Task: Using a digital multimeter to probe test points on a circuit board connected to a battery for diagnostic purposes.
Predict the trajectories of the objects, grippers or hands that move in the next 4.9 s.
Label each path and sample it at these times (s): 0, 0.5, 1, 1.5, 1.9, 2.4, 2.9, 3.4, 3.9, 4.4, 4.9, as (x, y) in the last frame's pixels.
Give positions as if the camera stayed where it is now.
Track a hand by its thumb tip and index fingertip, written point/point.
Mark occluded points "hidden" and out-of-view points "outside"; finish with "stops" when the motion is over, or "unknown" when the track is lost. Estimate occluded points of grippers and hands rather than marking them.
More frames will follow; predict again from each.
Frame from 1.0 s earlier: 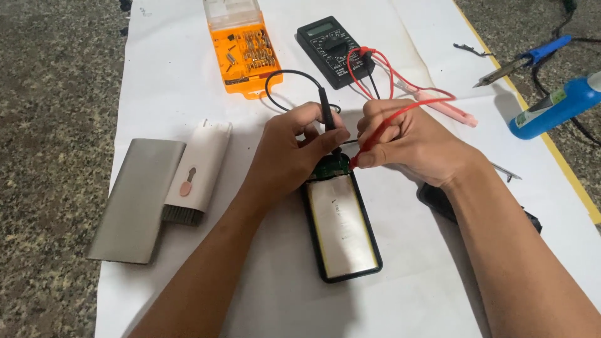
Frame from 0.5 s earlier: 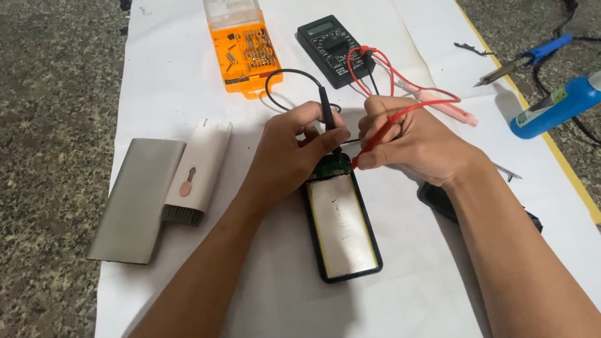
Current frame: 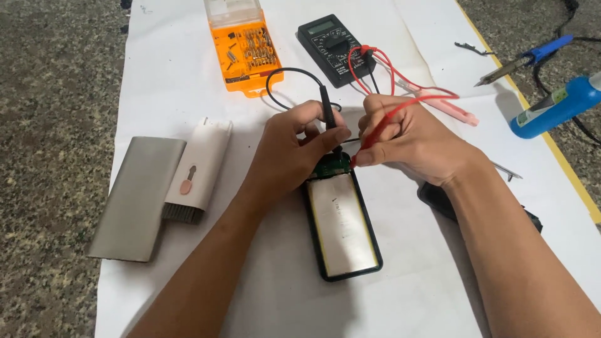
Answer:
right hand: (353, 161)/(372, 143) (352, 163)/(371, 143) (354, 165)/(370, 148) (354, 165)/(370, 145) (354, 167)/(373, 147) (351, 169)/(369, 151) (353, 172)/(373, 152) (353, 170)/(371, 154) (350, 171)/(370, 156) (349, 167)/(370, 152) (349, 172)/(370, 158)

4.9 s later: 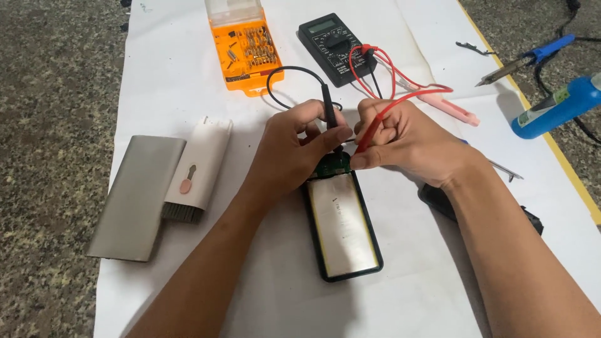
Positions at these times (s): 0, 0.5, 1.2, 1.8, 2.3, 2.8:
right hand: (350, 170)/(371, 157) (351, 170)/(370, 157) (348, 174)/(378, 161) (351, 171)/(374, 154) (349, 173)/(369, 157) (352, 169)/(393, 138)

